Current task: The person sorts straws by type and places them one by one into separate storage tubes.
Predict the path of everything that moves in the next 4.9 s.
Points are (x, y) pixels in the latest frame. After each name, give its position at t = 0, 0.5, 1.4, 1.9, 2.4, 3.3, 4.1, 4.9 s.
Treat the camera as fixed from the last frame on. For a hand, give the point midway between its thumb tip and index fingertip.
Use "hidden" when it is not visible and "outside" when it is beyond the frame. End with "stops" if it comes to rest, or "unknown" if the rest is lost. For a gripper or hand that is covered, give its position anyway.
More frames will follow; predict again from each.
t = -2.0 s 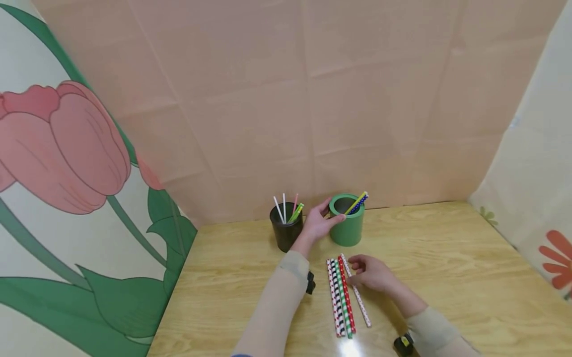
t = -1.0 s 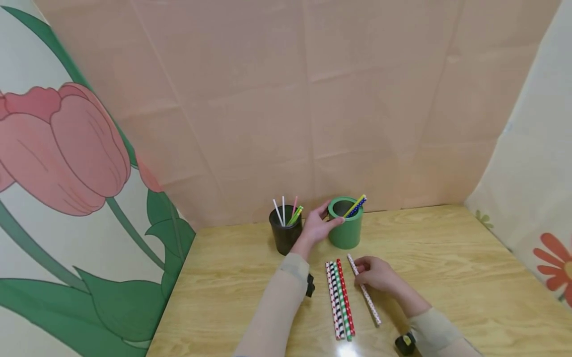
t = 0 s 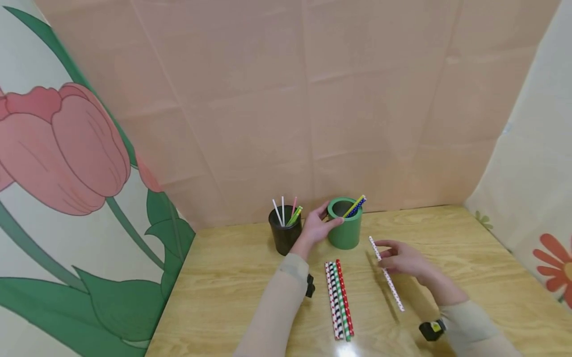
white straw with small dots: (386, 273) (385, 245) (371, 191) (360, 201) (360, 205) (354, 209) stops
right hand: (388, 254) (392, 225) (386, 179) (374, 190) (377, 193) (384, 212) (360, 266) (356, 280)

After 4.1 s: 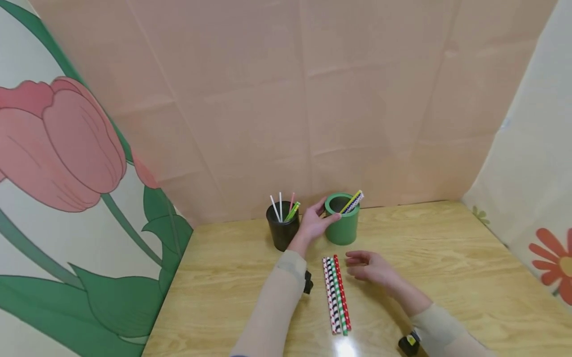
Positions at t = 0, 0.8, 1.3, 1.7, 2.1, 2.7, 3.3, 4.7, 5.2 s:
red patterned straw: (342, 292) (342, 292) (342, 292) (343, 292) (344, 290) (349, 289) (349, 289) (369, 268) (383, 225)
right hand: (359, 263) (354, 277) (351, 278) (350, 277) (351, 277) (354, 278) (354, 277) (377, 251) (396, 208)

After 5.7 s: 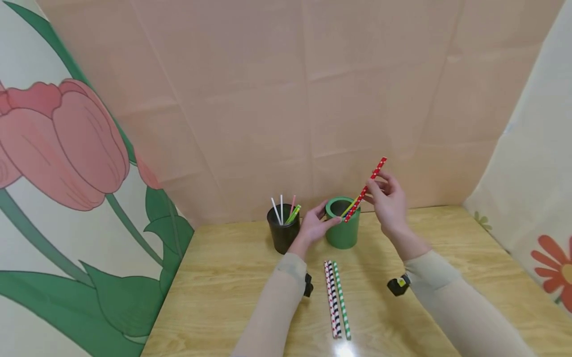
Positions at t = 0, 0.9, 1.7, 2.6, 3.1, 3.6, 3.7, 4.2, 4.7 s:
red patterned straw: (366, 189) (353, 199) (354, 208) stops
right hand: (381, 177) (369, 186) (373, 191) (386, 200) (369, 232) (362, 250) (361, 253) (355, 272) (353, 279)

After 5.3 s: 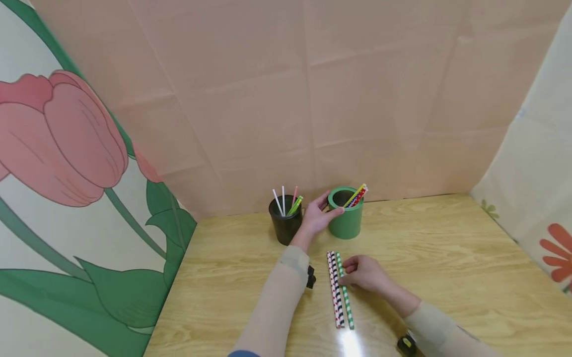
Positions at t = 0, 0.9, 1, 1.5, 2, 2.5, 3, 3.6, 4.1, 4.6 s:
green and white striped straw: (345, 290) (353, 288) (354, 288) (352, 284) (354, 280) (357, 276) (368, 261) (379, 230) (383, 211) (384, 195)
right hand: (352, 276) (356, 278) (356, 277) (357, 273) (358, 269) (362, 262) (377, 245) (392, 216) (397, 200) (398, 187)

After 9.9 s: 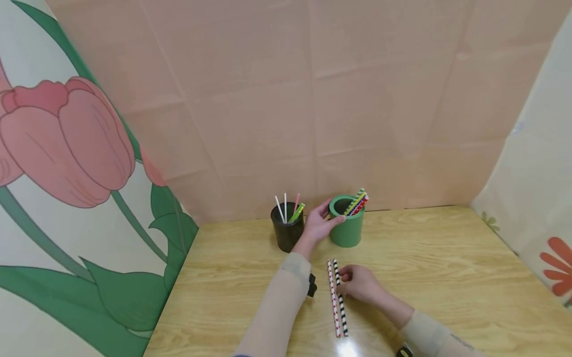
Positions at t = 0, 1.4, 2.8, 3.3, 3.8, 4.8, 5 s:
black and white striped straw: (341, 297) (354, 296) (357, 294) (357, 294) (371, 270) (356, 193) (351, 205)
white straw with red pattern: (333, 298) (343, 297) (353, 299) (353, 299) (355, 299) (378, 298) (378, 298)
right hand: (349, 285) (359, 285) (362, 281) (363, 279) (378, 256) (372, 177) (376, 181)

